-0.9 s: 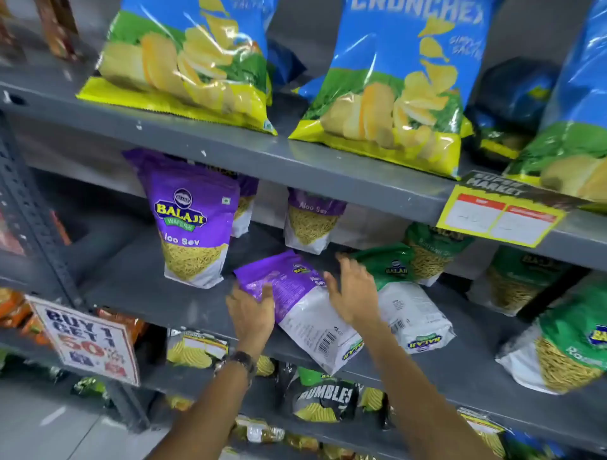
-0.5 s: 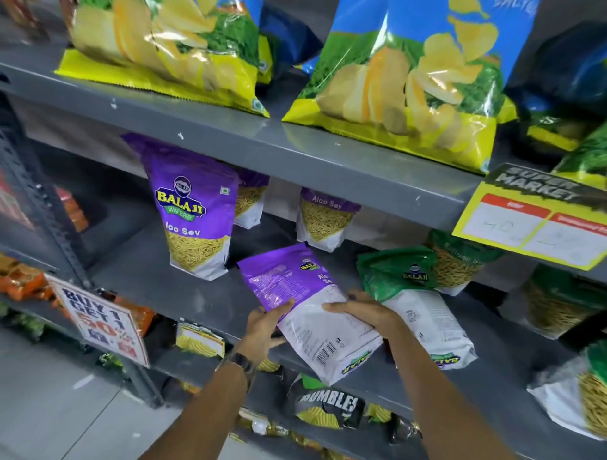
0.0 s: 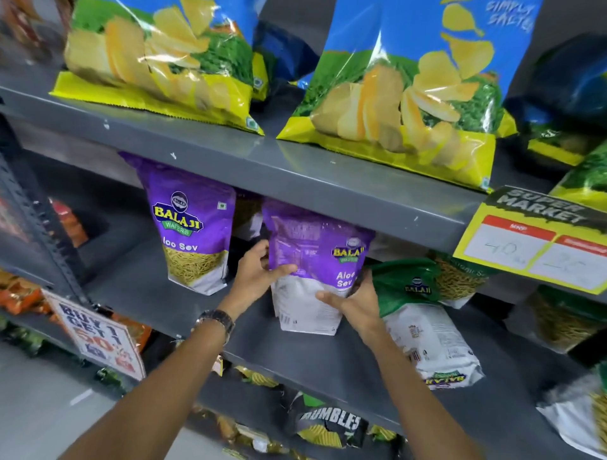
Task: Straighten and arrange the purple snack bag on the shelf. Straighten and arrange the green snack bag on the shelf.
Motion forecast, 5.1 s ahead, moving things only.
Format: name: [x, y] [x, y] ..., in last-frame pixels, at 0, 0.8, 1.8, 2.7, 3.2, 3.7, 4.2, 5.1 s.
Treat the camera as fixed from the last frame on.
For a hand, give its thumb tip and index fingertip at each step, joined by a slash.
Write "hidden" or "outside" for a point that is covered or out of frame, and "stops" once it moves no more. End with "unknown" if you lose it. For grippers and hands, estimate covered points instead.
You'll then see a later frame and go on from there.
green Ratlami Sev bag: [424, 322] [424, 322] [424, 322] [458, 337] [495, 333] [523, 346] [503, 339] [513, 341]
left hand: [294, 269]/[284, 249] [340, 321]/[308, 274] [290, 298]/[275, 260] [442, 354]/[423, 312] [465, 350]/[433, 303] [526, 424]/[461, 339] [494, 365]/[458, 322] [468, 344]/[423, 315]
right hand: [316, 298]/[346, 269] [310, 295]/[326, 276] [315, 286]/[339, 264] [474, 386]/[483, 357] [520, 336]/[530, 314] [537, 357]/[557, 343] [530, 345]/[553, 328] [531, 367]/[561, 356]

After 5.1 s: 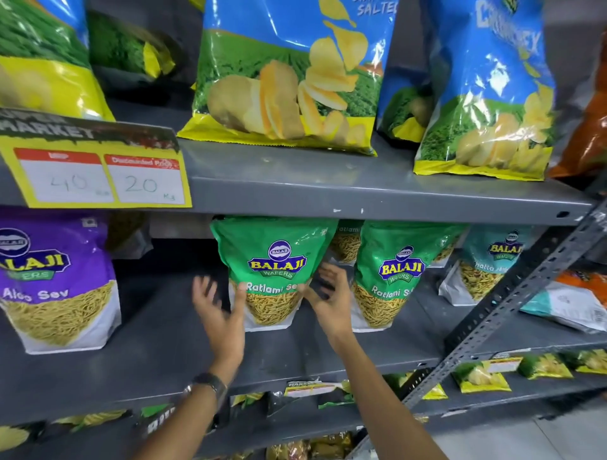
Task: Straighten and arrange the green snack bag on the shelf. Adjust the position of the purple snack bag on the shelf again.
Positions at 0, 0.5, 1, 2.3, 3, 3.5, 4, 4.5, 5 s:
purple Aloo Sev bag: [49, 280] [49, 280] [49, 280] [49, 280] [49, 280] [50, 276] [18, 306] outside outside
green Ratlami Sev bag: [272, 271] [273, 270] [273, 270] [290, 297] [307, 298] stops
green Ratlami Sev bag: [395, 273] [391, 277] [405, 295] [401, 308] [401, 308] [401, 308] [401, 308] [401, 308] hidden
left hand: [245, 288]/[208, 277] [371, 283]/[356, 274] [378, 307]/[370, 299] [253, 316]/[246, 305] [9, 324]/outside outside outside outside outside
right hand: [298, 286]/[317, 269] [415, 281]/[407, 276] [434, 301]/[425, 295] [314, 309]/[317, 298] [122, 331]/[139, 309] [80, 300]/[72, 292] [66, 329]/[64, 323] outside outside

